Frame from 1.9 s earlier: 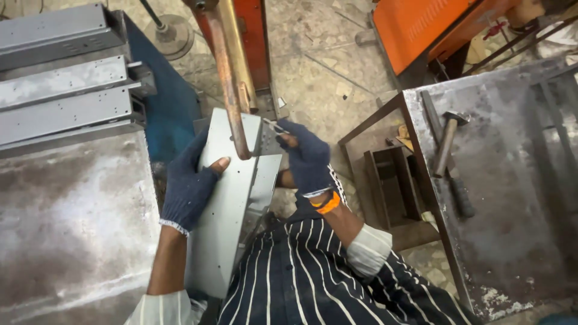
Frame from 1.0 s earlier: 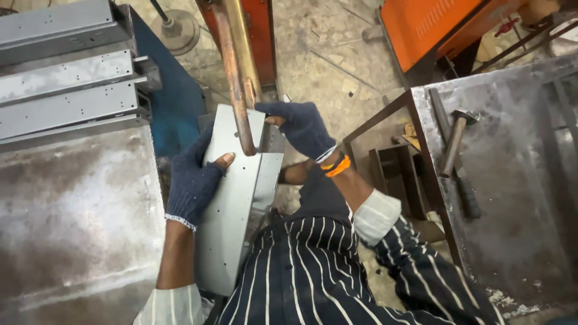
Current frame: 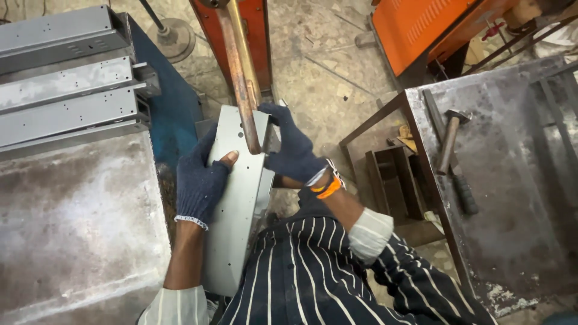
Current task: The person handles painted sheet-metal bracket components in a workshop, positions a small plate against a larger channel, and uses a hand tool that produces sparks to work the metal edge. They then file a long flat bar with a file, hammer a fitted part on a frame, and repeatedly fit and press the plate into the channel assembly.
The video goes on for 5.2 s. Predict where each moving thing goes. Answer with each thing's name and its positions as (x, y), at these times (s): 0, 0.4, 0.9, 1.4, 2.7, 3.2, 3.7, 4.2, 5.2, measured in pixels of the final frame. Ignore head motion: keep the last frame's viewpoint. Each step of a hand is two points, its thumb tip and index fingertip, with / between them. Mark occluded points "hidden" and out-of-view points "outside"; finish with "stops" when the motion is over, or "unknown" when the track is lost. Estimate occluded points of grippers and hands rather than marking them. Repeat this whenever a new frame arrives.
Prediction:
grey sheet-metal frame: (235, 199) (233, 199) (230, 206) (231, 213) stops
left hand: (234, 155)/(219, 125) (230, 151)/(221, 125) (227, 161)/(218, 133) (229, 169)/(217, 143) (232, 165)/(220, 138) (232, 164)/(220, 138) (232, 166)/(220, 140) stops
right hand: (253, 155)/(264, 106) (252, 144)/(264, 110) (247, 152)/(261, 116) (253, 167)/(259, 123) (270, 135)/(260, 122) (265, 131)/(259, 121) (271, 132)/(264, 124) (271, 160)/(269, 124) (252, 166)/(268, 127)

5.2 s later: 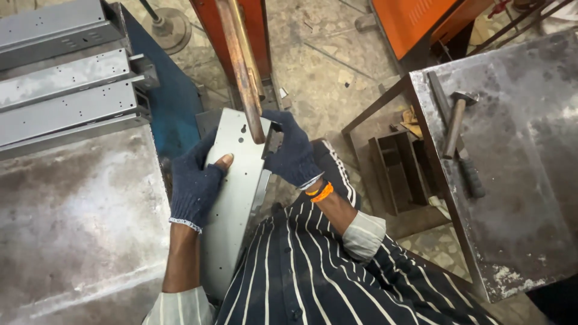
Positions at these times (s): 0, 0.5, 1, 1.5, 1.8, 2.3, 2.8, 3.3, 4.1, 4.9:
grey sheet-metal frame: (235, 200) (233, 191) (213, 180) (191, 185) (191, 191) (221, 225) (288, 255) (390, 315) (503, 246) outside
small metal plate: hidden hidden hidden hidden hidden hidden (364, 175) (412, 239) (418, 110) (485, 127)
left hand: (228, 158)/(219, 131) (227, 141)/(220, 116) (216, 132)/(201, 114) (214, 128)/(197, 113) (206, 129)/(202, 121) (213, 156)/(210, 164) (291, 174)/(282, 186) (409, 247)/(407, 240) (430, 114)/(426, 116) (499, 132)/(490, 143)
right hand: (250, 153)/(265, 114) (253, 138)/(265, 98) (259, 160)/(266, 113) (262, 174)/(267, 132) (283, 175)/(269, 132) (288, 179)/(285, 155) (380, 183)/(379, 177) (454, 255)/(449, 240) (484, 244)/(508, 247) outside

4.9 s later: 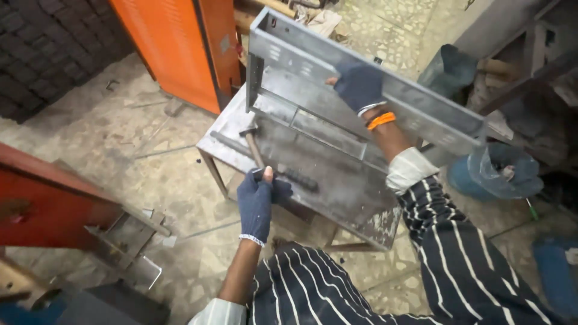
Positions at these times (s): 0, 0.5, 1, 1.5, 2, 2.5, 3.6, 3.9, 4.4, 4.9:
grey sheet-metal frame: (348, 113) (355, 85) (360, 71) (359, 75) (316, 99) stops
grey sheet-metal frame: hidden hidden hidden hidden hidden hidden outside outside outside (217, 318)
small metal plate: (257, 171) (279, 143) (282, 145) (282, 140) (227, 163) (159, 275) hidden hidden hidden outside
left hand: (267, 169)/(274, 176) (288, 141)/(292, 149) (291, 142)/(295, 150) (291, 138)/(294, 146) (239, 154)/(243, 160) (169, 256)/(176, 250) outside outside (207, 303)/(205, 304) (206, 318)/(211, 314)
right hand: (326, 81)/(341, 74) (336, 67)/(345, 47) (343, 54)/(351, 31) (342, 51)/(349, 27) (283, 93)/(276, 74) (192, 231)/(179, 220) outside outside (180, 271)/(173, 281) (187, 278)/(170, 268)

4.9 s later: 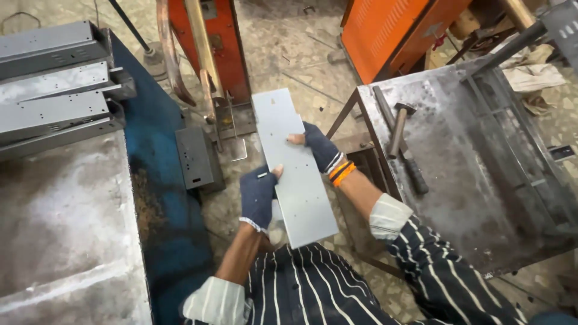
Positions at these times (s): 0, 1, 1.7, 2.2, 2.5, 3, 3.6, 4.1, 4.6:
grey sheet-metal frame: (294, 170) (246, 163) (227, 151) (226, 150) (227, 147) (224, 147) (221, 148) (228, 150) (227, 148)
small metal plate: (264, 175) (207, 170) (199, 155) (167, 136) (150, 125) (158, 111) (162, 110) stops
left hand: (282, 167)/(283, 170) (227, 164)/(228, 160) (217, 148)/(220, 146) (179, 157)/(198, 139) (160, 129)/(171, 123) (160, 116)/(163, 110) (163, 104)/(165, 92) (182, 111)/(175, 96) (198, 128)/(177, 96)
right hand: (292, 134)/(281, 123) (230, 131)/(225, 122) (199, 131)/(209, 88) (200, 148)/(208, 89) (195, 148)/(202, 89) (198, 146)/(206, 88) (197, 145)/(201, 88) (194, 143)/(202, 89) (193, 141)/(202, 88)

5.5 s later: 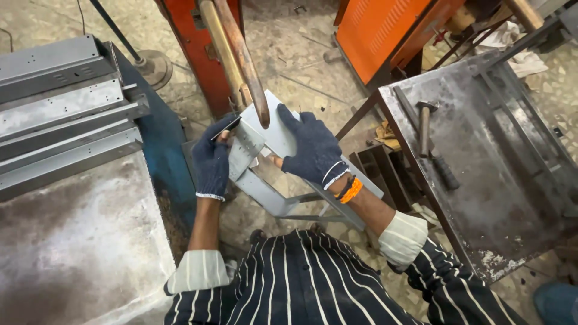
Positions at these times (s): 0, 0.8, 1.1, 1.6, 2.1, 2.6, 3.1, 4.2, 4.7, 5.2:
grey sheet-metal frame: (300, 167) (295, 167) (295, 168) (296, 162) (297, 167) (304, 167) (315, 168) (318, 171) stops
left hand: (226, 130)/(232, 120) (234, 124)/(238, 108) (235, 121)/(240, 107) (241, 112)/(247, 102) (244, 112)/(249, 102) (243, 119)/(247, 101) (245, 120)/(249, 109) (272, 154)/(251, 121) (281, 139)/(251, 123) (281, 135)/(251, 121)
right hand: (274, 161)/(283, 105) (277, 162)/(280, 104) (277, 163)/(281, 105) (276, 161)/(283, 104) (278, 163)/(283, 106) (281, 166)/(281, 107) (288, 166)/(281, 111) (292, 175)/(287, 120) stops

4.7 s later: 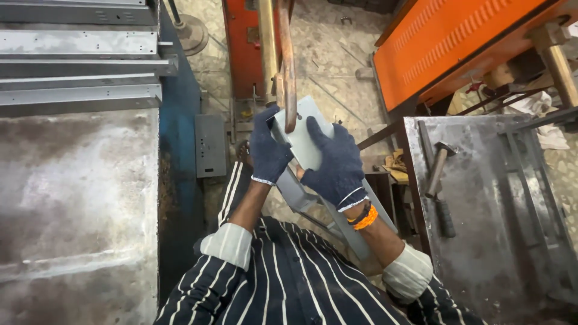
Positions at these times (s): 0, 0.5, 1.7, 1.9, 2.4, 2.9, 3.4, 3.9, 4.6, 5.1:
grey sheet-metal frame: (325, 181) (325, 179) (324, 178) (324, 180) (323, 179) (319, 176) (339, 169) stops
left hand: (297, 135)/(274, 111) (298, 132)/(274, 109) (294, 140)/(277, 112) (295, 138)/(278, 110) (300, 132)/(278, 106) (290, 130)/(273, 108) (298, 147)/(274, 116) (301, 149)/(275, 117) (305, 151)/(278, 121) (300, 146)/(274, 112)
right hand: (298, 171)/(311, 118) (298, 172)/(311, 120) (301, 172)/(314, 121) (300, 170)/(314, 119) (296, 169)/(313, 117) (294, 167)/(310, 117) (310, 167)/(309, 117) (315, 171)/(310, 120) (317, 169)/(311, 122) (310, 166)/(310, 118)

